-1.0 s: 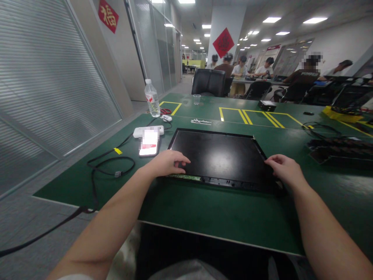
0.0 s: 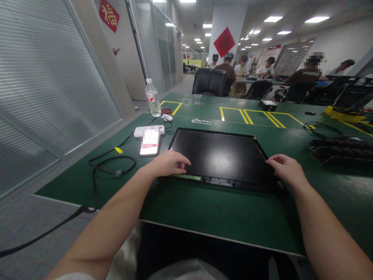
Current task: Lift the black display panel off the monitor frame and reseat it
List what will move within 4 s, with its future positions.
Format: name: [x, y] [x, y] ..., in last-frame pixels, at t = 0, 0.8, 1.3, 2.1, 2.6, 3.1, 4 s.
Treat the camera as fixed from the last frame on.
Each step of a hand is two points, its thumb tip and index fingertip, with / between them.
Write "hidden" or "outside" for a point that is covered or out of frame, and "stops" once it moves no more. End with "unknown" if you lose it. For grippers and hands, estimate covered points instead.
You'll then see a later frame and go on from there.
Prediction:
left hand: [184, 171]/[189, 167] [183, 171]/[189, 168] [183, 170]/[189, 168] [179, 151]/[180, 149] [166, 154]/[168, 153] stops

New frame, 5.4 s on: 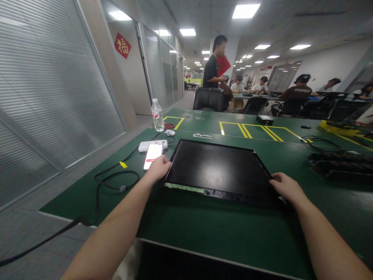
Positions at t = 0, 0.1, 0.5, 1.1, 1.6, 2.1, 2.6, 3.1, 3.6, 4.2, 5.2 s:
black display panel: [219, 168] [219, 168] [220, 166] [220, 165] [220, 165] [220, 165] [221, 163] [220, 161] [222, 156] [235, 157] [279, 159]
left hand: [169, 163]/[167, 165] [170, 162]/[168, 164] [176, 163]/[169, 159] [177, 156]/[172, 157] [183, 162]/[176, 157] [183, 163]/[178, 159] [179, 157]/[179, 155] [183, 161]/[182, 152] [185, 160]/[182, 147] [178, 155]/[181, 150] [182, 167]/[183, 164]
right hand: [269, 180]/[269, 178] [269, 179]/[269, 178] [269, 179]/[269, 178] [270, 179]/[269, 178] [270, 180]/[270, 179] [271, 180]/[270, 178] [271, 180]/[270, 179] [269, 178]/[270, 174] [268, 173]/[269, 173] [293, 163]/[277, 160] unknown

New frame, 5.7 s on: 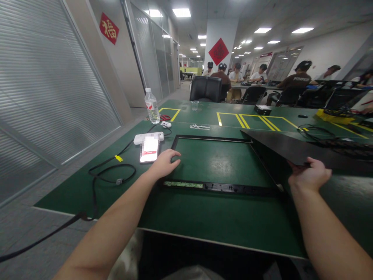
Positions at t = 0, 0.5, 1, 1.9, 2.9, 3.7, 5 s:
black display panel: [298, 149] [294, 149] [291, 148] hidden [232, 149] [217, 150] [211, 151]
left hand: [179, 160]/[181, 158] [180, 162]/[182, 160] [180, 163]/[182, 161] [180, 161]/[182, 159] [173, 148]/[176, 147] [172, 146]/[170, 143] [166, 145]/[164, 141]
right hand: [302, 161]/[318, 159] [291, 160]/[307, 159] [288, 158]/[302, 157] unknown

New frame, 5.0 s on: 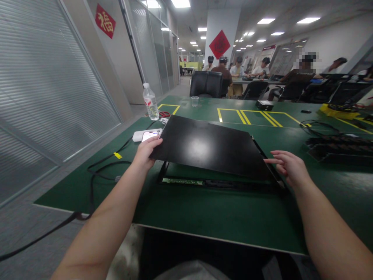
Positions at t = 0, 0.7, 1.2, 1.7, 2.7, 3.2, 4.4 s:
black display panel: [211, 147] [214, 150] [216, 152] stops
left hand: [165, 141]/[162, 137] [172, 144]/[167, 141] [176, 148]/[171, 144] [176, 151]/[171, 147] [175, 152]/[173, 149] [176, 152]/[174, 148] [177, 152]/[175, 146]
right hand: [270, 155]/[272, 154] [270, 155]/[272, 156] [272, 156]/[273, 157] [272, 158]/[272, 158] [271, 160]/[270, 161] [270, 160]/[269, 162] [270, 162]/[269, 158]

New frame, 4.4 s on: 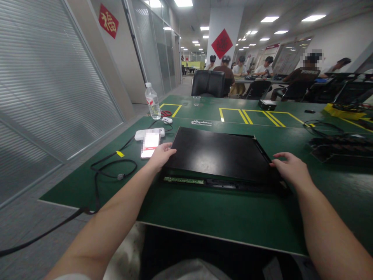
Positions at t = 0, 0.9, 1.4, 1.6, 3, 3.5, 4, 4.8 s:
left hand: [178, 151]/[177, 145] [179, 152]/[178, 146] [179, 152]/[178, 145] [178, 149]/[178, 145] [177, 155]/[176, 155] stops

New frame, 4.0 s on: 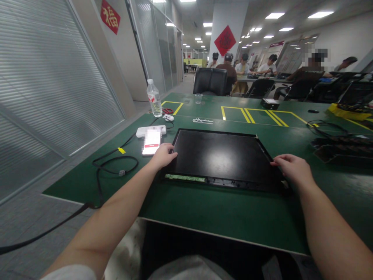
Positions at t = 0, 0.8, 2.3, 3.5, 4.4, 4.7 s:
left hand: [177, 154]/[176, 152] [177, 154]/[177, 152] [190, 175]/[195, 169] [189, 173]/[195, 170] [170, 150]/[170, 151] [170, 154]/[168, 156]

